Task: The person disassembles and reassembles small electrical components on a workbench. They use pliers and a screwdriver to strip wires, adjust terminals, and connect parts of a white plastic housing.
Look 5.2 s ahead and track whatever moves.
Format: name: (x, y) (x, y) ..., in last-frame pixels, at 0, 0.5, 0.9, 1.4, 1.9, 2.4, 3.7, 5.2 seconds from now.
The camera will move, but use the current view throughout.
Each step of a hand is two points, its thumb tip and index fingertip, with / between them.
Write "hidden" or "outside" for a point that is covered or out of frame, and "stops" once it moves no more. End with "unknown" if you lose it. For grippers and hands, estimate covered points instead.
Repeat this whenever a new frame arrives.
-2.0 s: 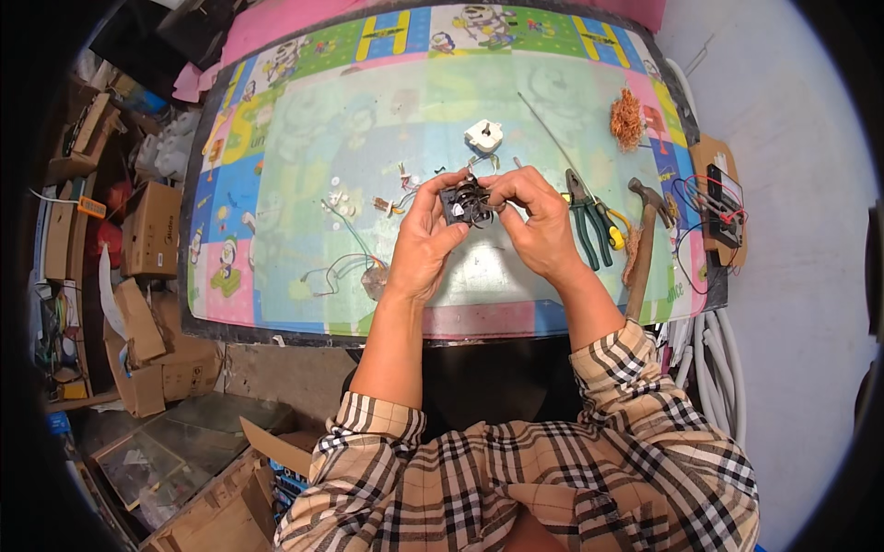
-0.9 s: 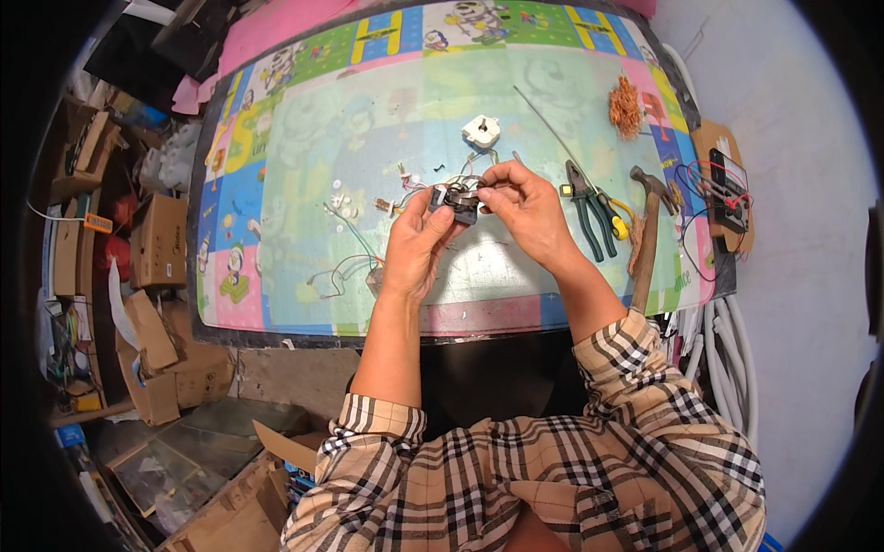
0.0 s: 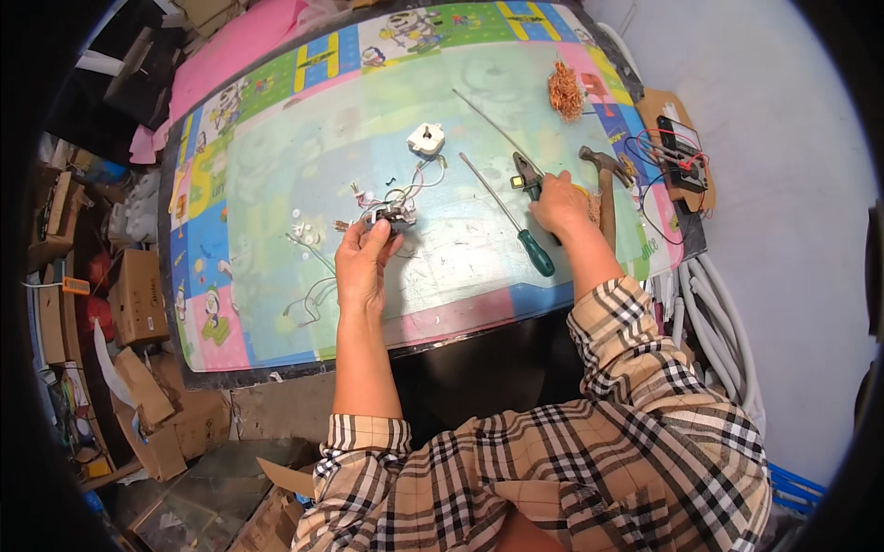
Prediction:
black plastic housing: (391, 221) (378, 220) (370, 220) (366, 223) (338, 217) (348, 228) (363, 230) (361, 230)
spiral metal spring: (392, 213) (381, 206) (380, 212) (371, 214) (347, 205) (361, 210) (373, 215) (365, 218)
large green-handled pliers: (532, 182) (543, 184) (537, 186) (537, 148) (427, 192) (409, 245) (408, 236) (390, 240)
left hand: (384, 221)/(376, 214) (389, 232)/(363, 202) (390, 236)/(360, 201) (371, 238)/(349, 199) (357, 230)/(322, 198) (357, 244)/(340, 204) (375, 245)/(355, 207) (325, 216)/(362, 218)
right hand: (531, 207)/(546, 188) (550, 203)/(559, 194) (539, 218)/(555, 203) (535, 181)/(543, 179) (457, 232)/(449, 244) (443, 285)/(450, 288) (431, 273)/(430, 263) (423, 278)/(412, 279)

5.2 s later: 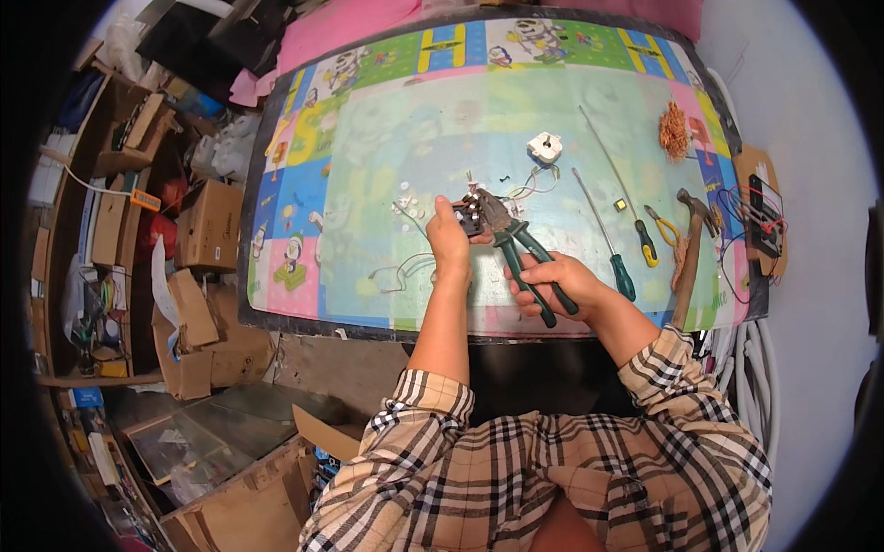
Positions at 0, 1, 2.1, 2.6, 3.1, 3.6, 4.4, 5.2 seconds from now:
black plastic housing: (468, 217) (451, 225) (495, 225) (500, 210) (496, 212) (474, 203) (478, 154) (478, 154)
spiral metal spring: (475, 207) (480, 222) (508, 197) (515, 187) (511, 190) (482, 181) (457, 164) (450, 148)
large green-handled pliers: (508, 232) (507, 259) (541, 236) (545, 230) (543, 231) (536, 234) (576, 197) (588, 202)
left hand: (438, 195)/(472, 206) (426, 197)/(462, 203) (491, 224)/(467, 175) (517, 231)/(487, 185) (511, 227)/(487, 185) (474, 224)/(454, 193) (442, 201)/(428, 191) (459, 161)/(442, 135)
right hand: (524, 275)/(512, 273) (550, 282)/(539, 269) (584, 256)/(577, 241) (575, 260)/(567, 231) (576, 261)/(571, 233) (562, 269)/(559, 252) (572, 226)/(571, 229) (584, 238)/(584, 243)

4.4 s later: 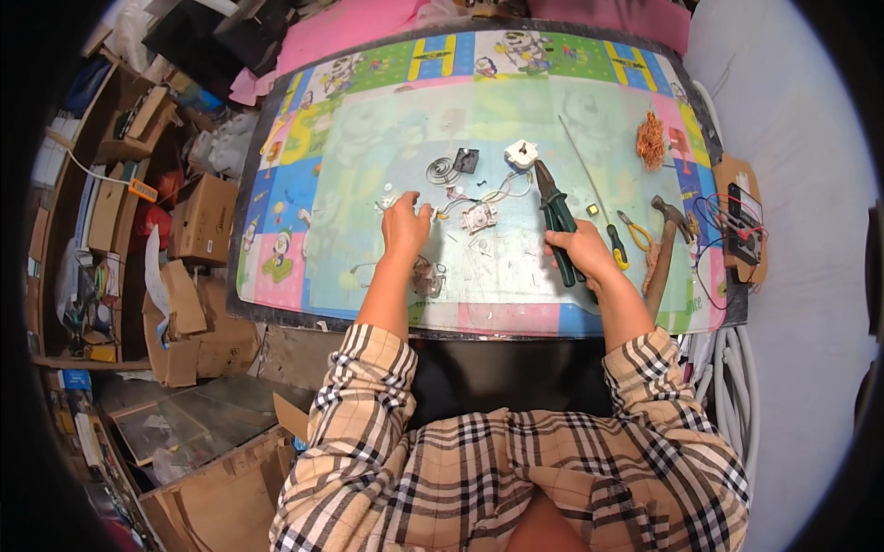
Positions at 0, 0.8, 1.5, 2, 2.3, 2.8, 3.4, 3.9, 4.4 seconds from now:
spiral metal spring: (442, 171) (438, 155) (419, 188) (423, 195) (424, 196) (422, 198) (424, 193) (407, 159) (423, 154)
large green-handled pliers: (554, 206) (565, 210) (548, 208) (543, 208) (539, 211) (539, 211) (536, 211) (544, 212) (551, 212)
left hand: (426, 206)/(414, 196) (445, 169)/(431, 143) (413, 188)/(416, 163) (424, 200)/(415, 167) (423, 201)/(416, 171) (425, 200)/(425, 180) (418, 198)/(407, 175) (394, 171)/(396, 167) (437, 172)/(426, 166)
right hand: (548, 234)/(548, 237) (559, 245)/(559, 250) (543, 242)/(544, 244) (539, 243)/(541, 247) (535, 245)/(537, 249) (536, 246)/(538, 250) (535, 246)/(538, 251) (540, 245)/(544, 251) (545, 246)/(547, 250)

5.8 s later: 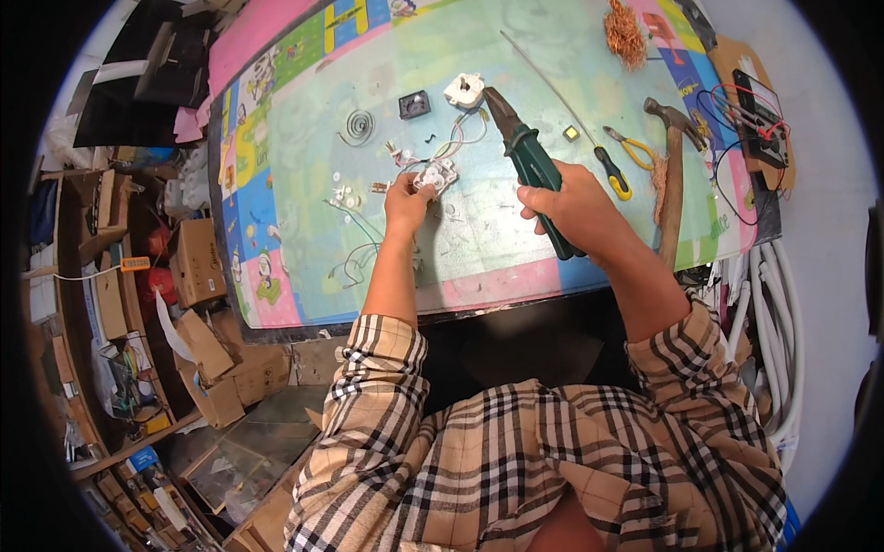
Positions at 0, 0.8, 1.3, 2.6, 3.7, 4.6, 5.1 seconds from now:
large green-handled pliers: (522, 142) (636, 115) (614, 135) (620, 140) stops
white plastic timer mechanism: (437, 177) (382, 198) (364, 227) (458, 246) (456, 235) stops
green-handled screwdriver: (533, 154) (533, 154) (533, 154) (542, 323) (526, 314) (541, 317) (541, 307)
left hand: (430, 185)/(424, 179) (378, 212)/(390, 170) (366, 195)/(406, 180) (484, 259)/(451, 213) (478, 247)/(440, 206) (490, 252)/(441, 216) (491, 246)/(442, 221)
right hand: (521, 190)/(525, 194) (638, 150)/(655, 141) (611, 159)/(631, 138) (572, 343)/(572, 312) (559, 346)/(548, 310) (584, 340)/(565, 308) (585, 323)/(565, 295)

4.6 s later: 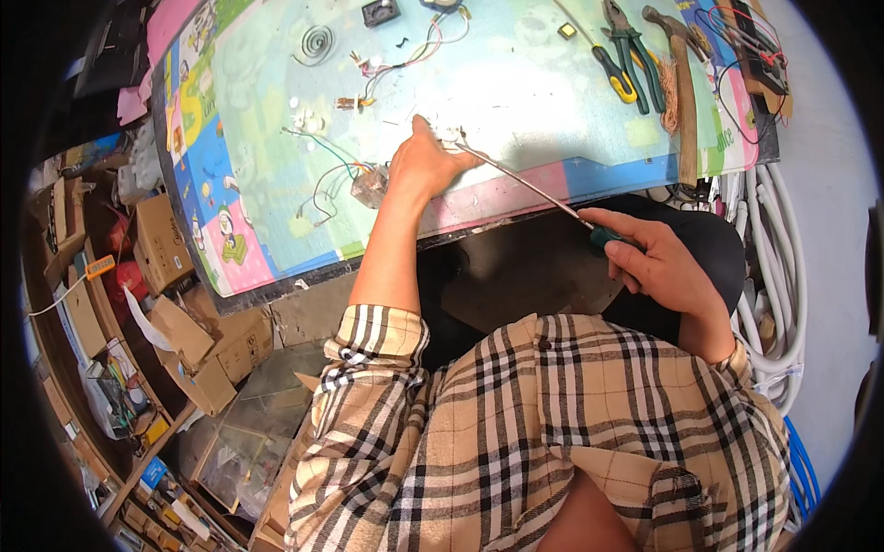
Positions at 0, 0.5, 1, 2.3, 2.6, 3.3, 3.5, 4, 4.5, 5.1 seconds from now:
large green-handled pliers: (623, 37) (623, 37) (623, 37) (623, 37) (623, 37) (623, 37) (623, 37) (623, 37) (633, 42) (653, 36)
white plastic timer mechanism: (447, 139) (450, 136) (446, 133) (448, 144) (452, 144) (448, 142) (445, 140) (433, 96) (380, 83) (364, 75)
green-handled screwdriver: (580, 219) (580, 205) (574, 195) (573, 201) (575, 205) (568, 209) (576, 208) (571, 106) (531, 111) (531, 111)
left hand: (482, 160)/(419, 127) (482, 153)/(420, 132) (476, 146)/(423, 141) (463, 171)/(432, 115) (462, 172)/(434, 117) (463, 165)/(423, 118) (461, 165)/(420, 119) (469, 113)/(432, 78) (369, 91)/(375, 48) (325, 94)/(357, 50)
right hand: (611, 251)/(585, 214) (612, 229)/(584, 199) (603, 223)/(580, 191) (605, 248)/(584, 211) (609, 254)/(586, 218) (594, 248)/(573, 210) (598, 238)/(577, 206) (578, 141)/(585, 114) (631, 67)/(659, 67) (651, 32)/(645, 56)

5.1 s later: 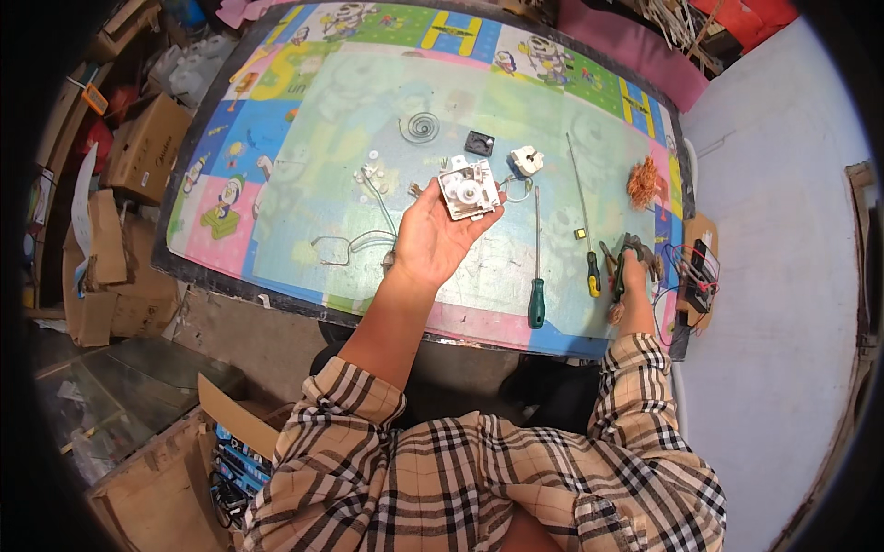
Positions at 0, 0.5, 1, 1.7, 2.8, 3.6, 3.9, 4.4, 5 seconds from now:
large green-handled pliers: (628, 253) (611, 221) (507, 263) (505, 280) (502, 280) (503, 275) (497, 285) (507, 282) (530, 269)
white plastic timer mechanism: (468, 189) (457, 193) (444, 199) (450, 204) (455, 198) (460, 201) (464, 198) (460, 202) (444, 211)
left hand: (435, 179)/(475, 168) (422, 170)/(471, 167) (422, 165)/(453, 183) (430, 174)/(456, 183) (433, 174)/(463, 179) (489, 211)/(466, 175) (465, 190)/(473, 182) (432, 168)/(461, 181) (423, 178)/(466, 195)
right hand: (627, 248)/(612, 263) (602, 257)/(574, 244) (509, 318)/(483, 311) (512, 339)/(483, 332) (501, 340)/(490, 335) (512, 319)/(516, 287) (502, 343)/(496, 335) (517, 342)/(497, 335) (520, 326)/(496, 313)

